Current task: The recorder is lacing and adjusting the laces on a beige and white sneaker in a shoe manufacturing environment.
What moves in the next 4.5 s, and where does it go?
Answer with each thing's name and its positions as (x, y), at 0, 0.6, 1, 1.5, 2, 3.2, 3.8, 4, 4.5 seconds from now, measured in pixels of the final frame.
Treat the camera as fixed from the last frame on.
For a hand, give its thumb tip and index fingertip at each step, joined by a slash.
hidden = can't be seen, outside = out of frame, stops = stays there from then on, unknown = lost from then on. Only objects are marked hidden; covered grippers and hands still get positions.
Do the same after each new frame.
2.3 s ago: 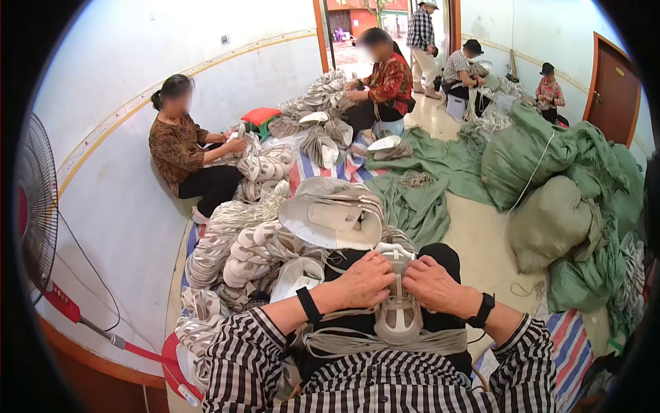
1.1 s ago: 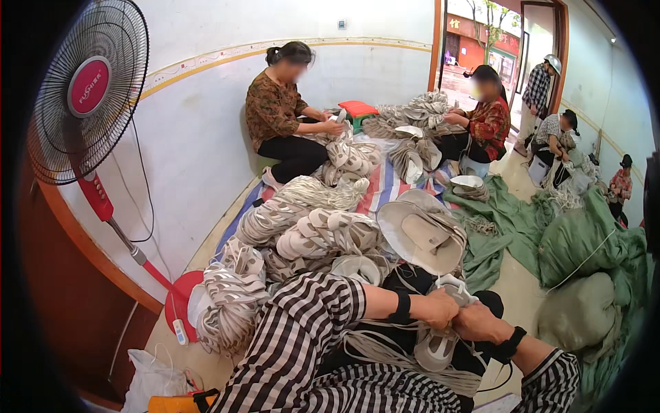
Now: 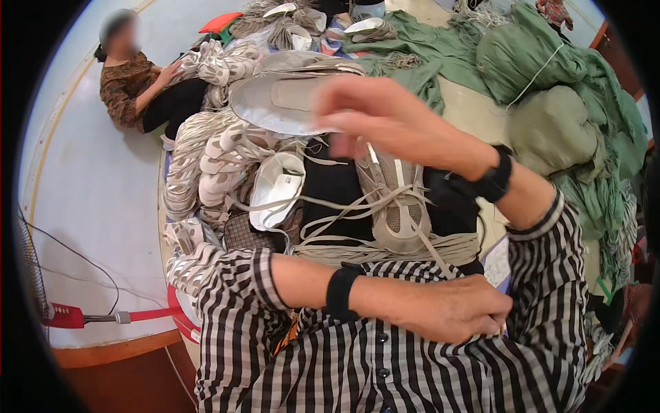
left hand: (491, 328)/(484, 323) (383, 159)/(382, 148) (375, 191)/(377, 184) (302, 190)/(300, 193) (190, 200)/(188, 197) (362, 193)/(363, 191) (365, 221)/(355, 215) (371, 219)/(366, 210) (381, 202)/(373, 197)
right hand: (326, 121)/(327, 125) (456, 191)/(456, 188) (494, 132)/(477, 136) (485, 162)/(469, 170) (422, 195)/(426, 194) (441, 154)/(444, 151) (554, 134)/(551, 128) (573, 132)/(570, 125) (579, 116)/(582, 120)

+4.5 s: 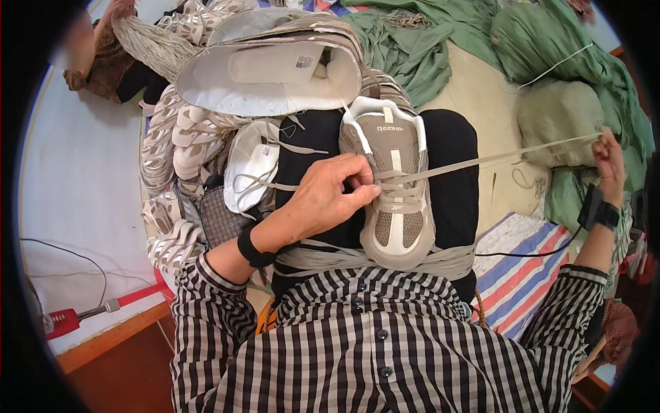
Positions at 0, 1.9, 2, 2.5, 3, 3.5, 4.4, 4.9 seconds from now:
flat beige shoelace: (397, 181) (393, 173) (392, 171) (391, 165) (390, 167) (390, 170) (385, 158) (387, 171)
left hand: (371, 193)/(362, 186) (337, 169)/(336, 175) (334, 166)/(328, 175) (246, 177)/(241, 167) (157, 173)/(158, 156) (122, 209)/(124, 210) (139, 232)/(142, 229) (247, 181)/(249, 172)
right hand: (602, 126)/(604, 132) (483, 142)/(483, 136) (485, 148)/(485, 145) (558, 154)/(555, 145) (609, 208)/(609, 203) (608, 203)/(606, 195) (424, 161)/(428, 161) (426, 164)/(427, 160)

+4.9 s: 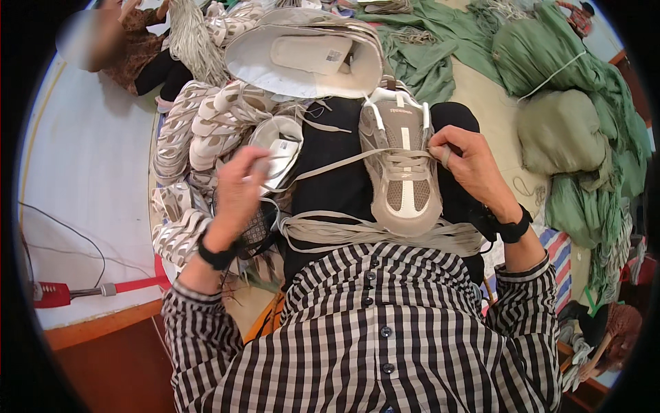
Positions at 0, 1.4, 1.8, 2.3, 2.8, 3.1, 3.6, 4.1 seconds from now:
flat beige shoelace: (400, 156) (405, 162) (407, 164) (409, 160) (407, 171) (407, 167) stops
left hand: (266, 163)/(269, 155) (383, 156)/(382, 151) (381, 156)/(379, 150) (388, 152)/(388, 144) (389, 160)/(390, 151) (363, 152)/(381, 135) (386, 168)/(387, 155) (376, 164)/(380, 156)
right hand: (435, 150)/(436, 147) (438, 151)/(437, 148) (438, 153)/(437, 151) (439, 148)/(436, 142) (430, 161)/(426, 155) (462, 150)/(448, 137) (437, 161)/(433, 152) (450, 166)/(439, 156)

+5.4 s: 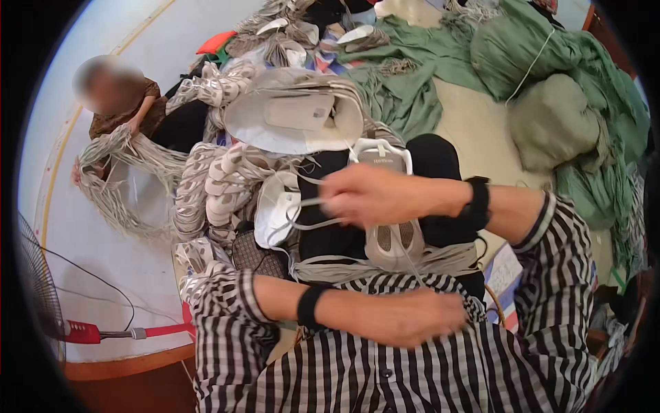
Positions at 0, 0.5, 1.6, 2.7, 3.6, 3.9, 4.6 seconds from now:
beige and white sneaker upper: (390, 222) (390, 222) (386, 208) stops
flat beige shoelace: (325, 222) (376, 210) (389, 198) (386, 198) (386, 195) stops
left hand: (439, 322)/(440, 317) (555, 274)/(550, 277) (336, 196)/(332, 196) (322, 221)/(320, 210) (340, 188)/(344, 171) (372, 208)/(375, 191) (357, 209)/(361, 206)
right hand: (332, 213)/(346, 221) (425, 191)/(417, 186) (491, 152)/(472, 156) (410, 188)/(409, 180) (425, 171)/(430, 170) (420, 173)/(422, 175) (537, 143)/(538, 141)

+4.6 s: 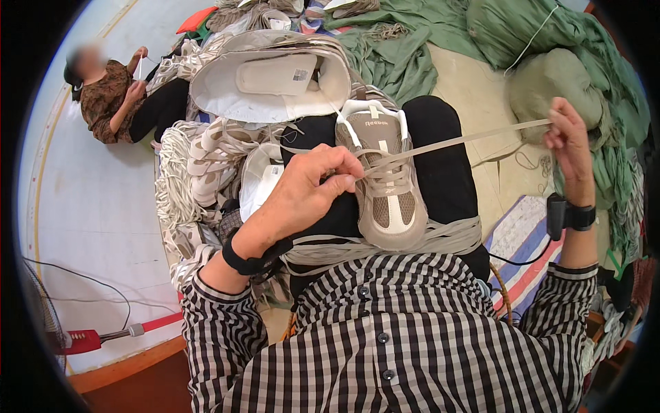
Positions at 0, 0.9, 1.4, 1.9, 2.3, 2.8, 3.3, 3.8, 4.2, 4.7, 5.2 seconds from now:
left hand: (348, 179)/(353, 175) (357, 173)/(367, 156) (340, 167)/(341, 146) (308, 165)/(322, 147) (270, 187)/(284, 167) (281, 178)/(282, 157) (341, 174)/(341, 177) (313, 139)/(330, 119) (269, 180)/(276, 162) (198, 206)/(197, 195) (151, 226)/(155, 225)
right hand: (549, 112)/(550, 110) (571, 81)/(571, 86) (436, 152)/(432, 131) (443, 135)/(437, 124) (470, 127)/(467, 121) (459, 132)/(446, 123) (431, 167)/(416, 170) (415, 153)/(414, 151) (429, 167)/(414, 142) (494, 127)/(491, 120) (599, 177)/(599, 171)

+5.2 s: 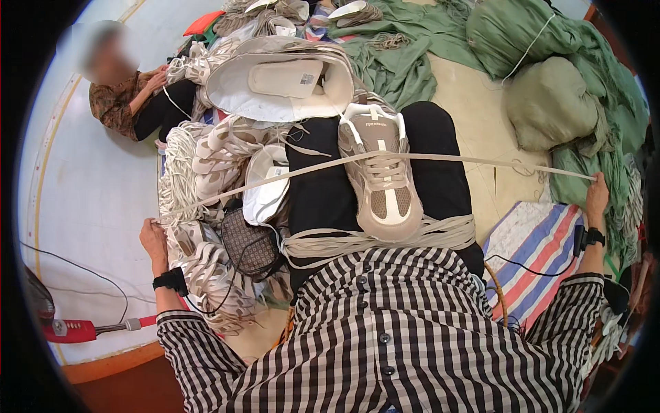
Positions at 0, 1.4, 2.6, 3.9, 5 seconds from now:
left hand: (153, 222)/(156, 221) (344, 150)/(349, 150) (353, 163)/(354, 159) (350, 165)/(358, 149) (374, 160)/(370, 158)
right hand: (594, 179)/(593, 173) (414, 154)/(415, 148) (413, 152)/(413, 148) (424, 157)/(412, 147) (385, 128)/(394, 135)

